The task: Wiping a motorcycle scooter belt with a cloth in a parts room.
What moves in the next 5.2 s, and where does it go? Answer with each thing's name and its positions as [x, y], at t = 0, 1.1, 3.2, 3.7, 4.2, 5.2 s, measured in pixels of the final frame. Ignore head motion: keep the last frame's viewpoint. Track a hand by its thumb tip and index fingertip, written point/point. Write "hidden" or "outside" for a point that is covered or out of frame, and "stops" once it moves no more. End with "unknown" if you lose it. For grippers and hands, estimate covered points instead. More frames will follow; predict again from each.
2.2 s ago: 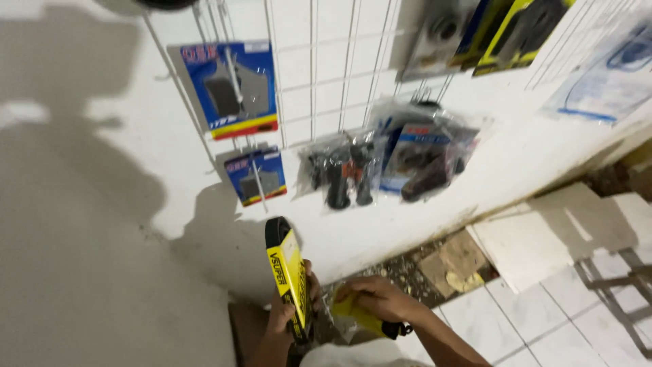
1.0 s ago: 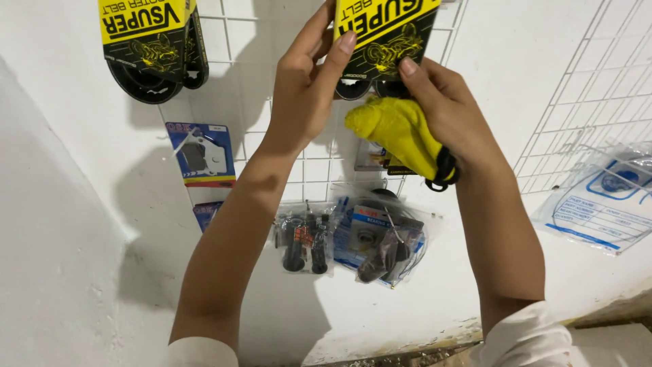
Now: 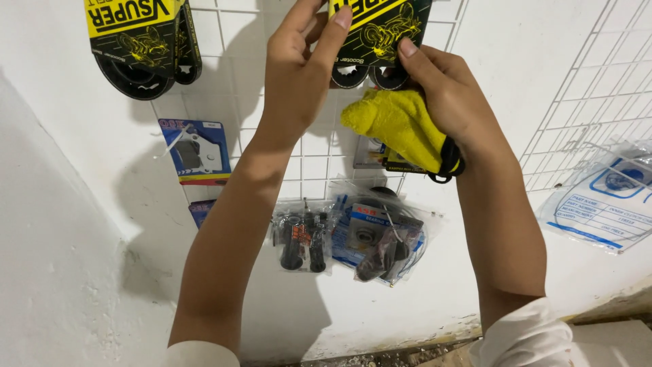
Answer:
scooter belt in yellow-black sleeve: [377, 33] [363, 35] [363, 35] [363, 35] hidden hidden
scooter belt in yellow-black sleeve: [134, 39] [134, 39] [107, 68] [40, 81] [241, 333] outside
yellow cloth with black trim: [402, 128] [377, 148] hidden hidden [372, 159] outside
left hand: [342, 19]/outside [321, 64]/[303, 37] [195, 91]/[109, 40] [172, 132]/[68, 96] [245, 348]/[272, 321] outside
right hand: [406, 46]/[384, 65] [379, 83]/[407, 51] unknown

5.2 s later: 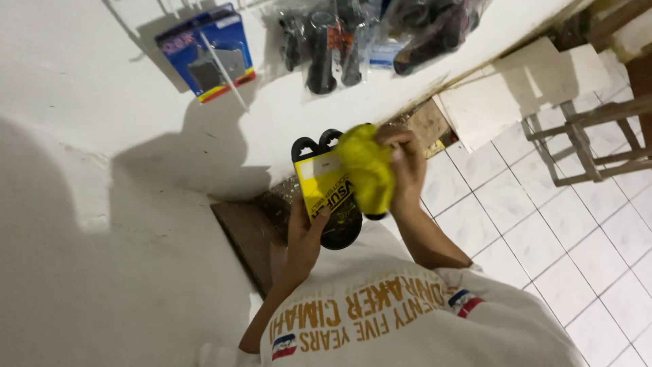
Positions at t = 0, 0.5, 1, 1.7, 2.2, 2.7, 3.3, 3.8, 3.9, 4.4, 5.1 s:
scooter belt in yellow-black sleeve: [326, 191] [313, 184] [315, 179] [304, 174] [318, 187] [325, 186] [329, 187] [326, 184] [329, 191] stops
yellow cloth with black trim: [366, 168] [326, 157] [315, 174] [322, 179] [328, 160] [314, 169] [328, 163] [312, 177] [337, 141] [335, 155] [341, 158]
left hand: [326, 212]/[315, 191] [307, 207]/[301, 189] [301, 205]/[319, 185] [297, 205]/[306, 181] [295, 201]/[323, 188] [300, 203]/[318, 192] [308, 202]/[328, 194] stops
right hand: [393, 149]/[384, 144] [319, 185]/[332, 156] [321, 192]/[323, 178] [313, 222]/[326, 174] [333, 178]/[327, 152] [320, 196]/[313, 169] [314, 191]/[320, 179] [320, 200]/[314, 177] [344, 167]/[344, 132] [340, 179]/[340, 148] [344, 178]/[342, 149]

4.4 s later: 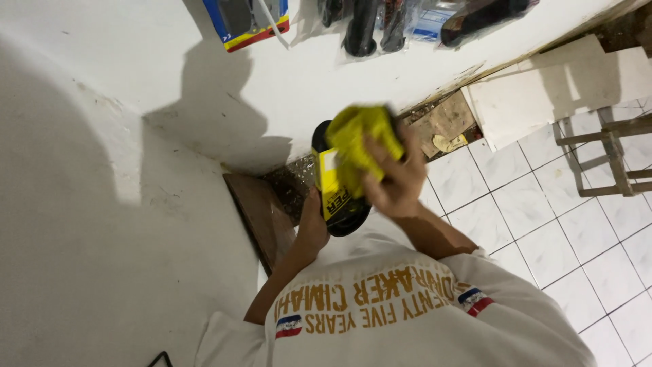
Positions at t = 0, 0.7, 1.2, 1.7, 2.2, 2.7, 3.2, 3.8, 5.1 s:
scooter belt in yellow-black sleeve: [339, 180] [342, 182] [340, 179] [334, 174] [335, 174] [339, 175] [342, 166] [333, 168] [333, 160]
yellow cloth with black trim: [363, 143] [367, 147] [381, 131] [372, 146] [363, 158] [353, 170] [339, 183] [387, 130] [375, 145]
left hand: [313, 189]/[334, 181] [316, 188]/[338, 181] [313, 187]/[339, 179] [307, 187]/[332, 175] [309, 185]/[332, 174] [312, 190]/[334, 182] [312, 189]/[330, 178] [305, 187]/[322, 171] [302, 182]/[341, 170]
right hand: [365, 169]/[369, 136] [368, 168]/[370, 138] [384, 156]/[389, 124] [374, 169]/[376, 137] [366, 176]/[369, 147] [340, 193]/[349, 181] [339, 210]/[340, 186] [379, 163]/[388, 132] [379, 161]/[383, 134]

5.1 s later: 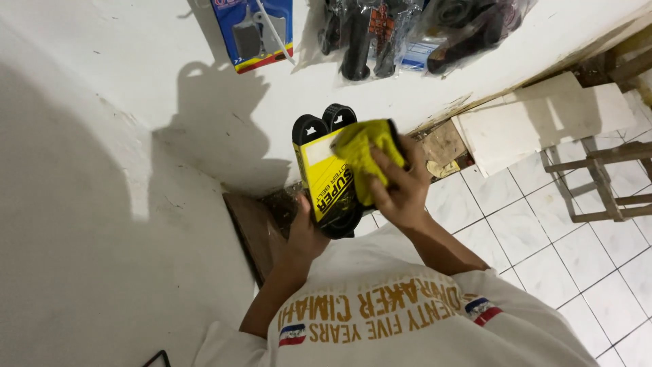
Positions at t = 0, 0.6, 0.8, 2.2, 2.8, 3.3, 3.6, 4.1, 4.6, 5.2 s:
scooter belt in yellow-black sleeve: [328, 172] [315, 158] [311, 161] [309, 159] [313, 162] [321, 158] [317, 163] [327, 160] [327, 166] [328, 180]
yellow cloth with black trim: [367, 155] [329, 214] [355, 174] [345, 217] [351, 188] [339, 193] [366, 170] [341, 198] [331, 228] [362, 170]
left hand: [298, 193]/[336, 182] [288, 191]/[328, 177] [285, 189]/[325, 170] [283, 188]/[327, 171] [287, 189]/[325, 169] [288, 189]/[325, 172] [285, 187]/[322, 171] [297, 192]/[331, 178] [300, 194]/[340, 182] [295, 198]/[326, 186]
right hand: [371, 170]/[375, 145] [343, 213]/[341, 200] [362, 190]/[356, 167] [356, 236]/[349, 228] [363, 204]/[354, 186] [357, 202]/[349, 183] [371, 197]/[365, 176] [361, 202]/[357, 182] [347, 244]/[337, 236] [359, 207]/[358, 184]

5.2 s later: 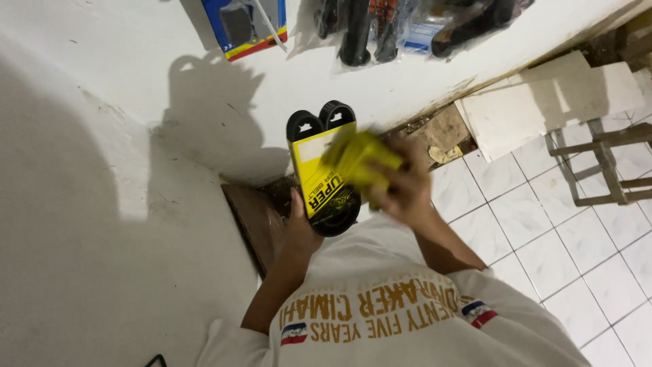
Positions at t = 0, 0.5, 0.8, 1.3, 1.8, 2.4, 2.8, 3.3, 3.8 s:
scooter belt in yellow-black sleeve: [326, 169] [336, 172] [329, 167] [338, 177] [340, 177] [336, 167] [330, 160] [326, 159] [333, 163]
yellow cloth with black trim: [360, 161] [381, 132] [340, 181] [372, 121] [371, 121] [324, 175] [328, 177] [323, 179] [322, 170]
left hand: [292, 189]/[324, 176] [301, 188]/[333, 177] [301, 189]/[326, 177] [306, 192]/[336, 179] [309, 193]/[338, 181] [309, 188]/[334, 178] [302, 185]/[327, 174] [296, 183]/[319, 169] [299, 186]/[323, 176]
right hand: [357, 200]/[355, 176] [379, 171]/[379, 141] [341, 213]/[336, 195] [367, 161]/[368, 131] [378, 145]/[380, 114] [340, 191]/[337, 162] [338, 188]/[340, 162] [335, 193]/[333, 169] [331, 191]/[329, 165]

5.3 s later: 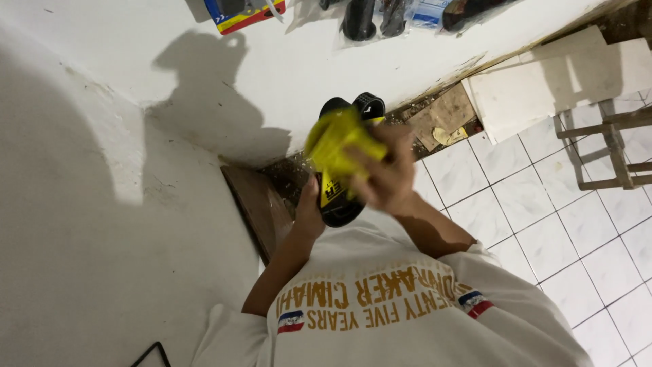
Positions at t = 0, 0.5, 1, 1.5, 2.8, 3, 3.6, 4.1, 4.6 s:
scooter belt in yellow-black sleeve: [343, 165] [343, 161] [341, 157] [328, 142] [315, 135] [306, 138] [303, 131] [303, 132] [311, 135]
yellow cloth with black trim: [343, 145] [336, 155] [354, 145] [347, 151] [326, 211] [350, 176] [340, 204] [334, 207] [332, 216]
left hand: [310, 179]/[330, 168] [307, 178]/[332, 168] [302, 173]/[332, 163] [292, 167]/[321, 153] [280, 163]/[323, 147] [276, 159]/[316, 138] [271, 158]/[316, 139] [271, 157]/[317, 138] [277, 156]/[326, 137]
right hand: [346, 173]/[345, 149] [340, 181]/[341, 153] [346, 185]/[347, 158] [351, 179]/[353, 156] [334, 223]/[327, 216] [357, 197]/[354, 187] [348, 220]/[343, 216] [344, 217]/[335, 216] [342, 220]/[333, 220]

